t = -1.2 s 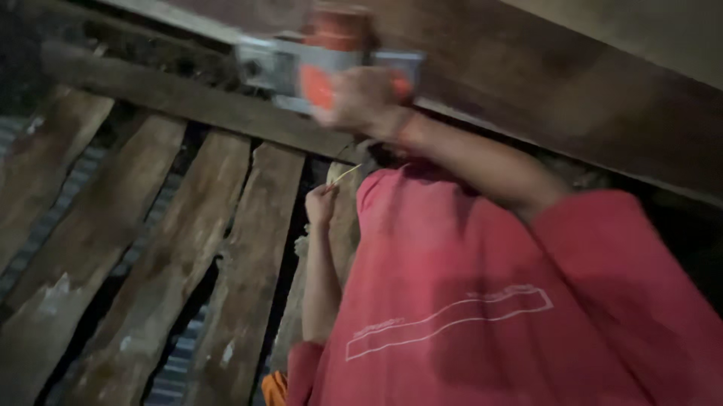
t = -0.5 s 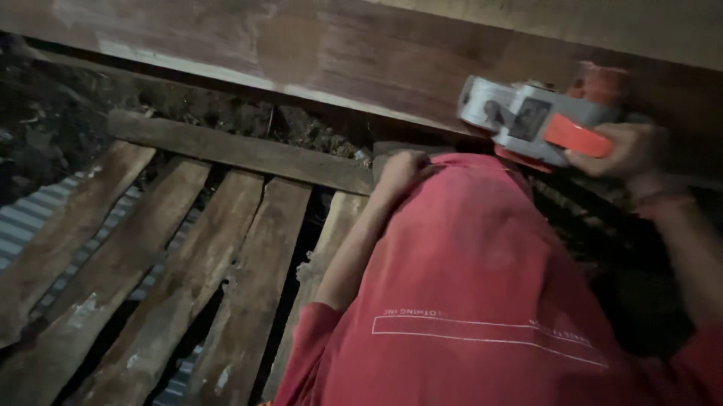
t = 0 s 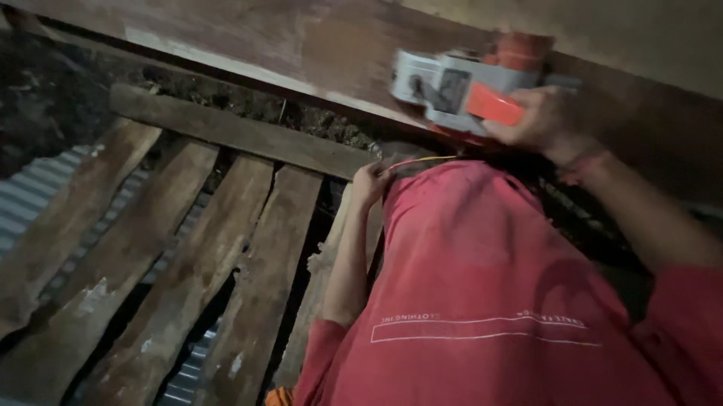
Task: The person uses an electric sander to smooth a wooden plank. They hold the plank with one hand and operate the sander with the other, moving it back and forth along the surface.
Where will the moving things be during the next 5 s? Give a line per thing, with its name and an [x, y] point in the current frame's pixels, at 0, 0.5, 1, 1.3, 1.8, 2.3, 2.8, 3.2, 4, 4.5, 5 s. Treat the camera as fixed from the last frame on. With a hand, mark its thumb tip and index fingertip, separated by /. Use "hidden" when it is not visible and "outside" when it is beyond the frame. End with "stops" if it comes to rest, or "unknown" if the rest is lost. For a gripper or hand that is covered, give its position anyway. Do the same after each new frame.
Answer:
gray and orange electric sander: [480, 90] [301, 30] [633, 136] [674, 137] [521, 76] [606, 101] outside [650, 80] outside [629, 105] [633, 136]
thin yellow cord: [416, 161] [340, 163] [524, 176] [564, 185] [460, 179] [508, 184] [611, 188] [599, 194] [651, 199] [506, 195] [528, 194]
left hand: [392, 172]/[384, 174] [335, 179]/[334, 184] [494, 184]/[489, 174] [521, 189]/[508, 184] [420, 178]/[418, 169] [487, 183]/[489, 171] [550, 196]/[541, 187] [525, 193]/[517, 194] [595, 206]/[585, 197] [480, 205]/[462, 207] [496, 202]/[480, 202]
right hand: [485, 123]/[504, 107] [289, 63]/[312, 45] [644, 173]/[665, 159] [691, 176]/[716, 165] [520, 109]/[537, 89] [596, 143]/[618, 112] outside [653, 118]/[676, 96] outside [624, 141]/[637, 108] [620, 181]/[635, 154]

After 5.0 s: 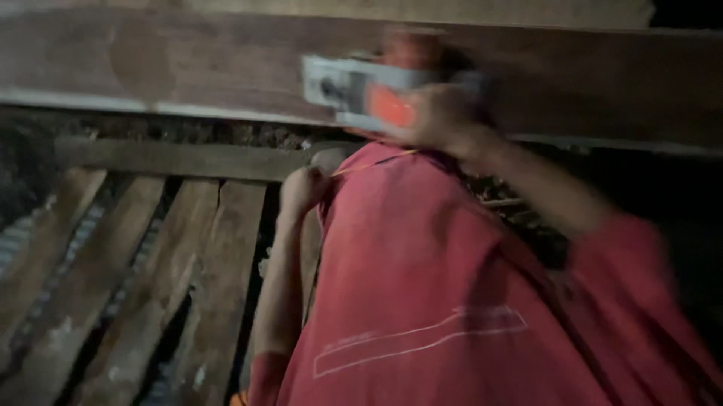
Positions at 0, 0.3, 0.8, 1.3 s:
gray and orange electric sander: [386, 90] [511, 115] [331, 99] [367, 105]
thin yellow cord: [367, 165] [422, 172] [296, 170] [313, 172]
left hand: [333, 180]/[325, 182] [372, 174]/[368, 168] [286, 176]/[278, 182] [299, 179]/[294, 180]
right hand: [385, 136]/[405, 107] [530, 154]/[549, 143] [334, 134]/[346, 108] [359, 139]/[373, 115]

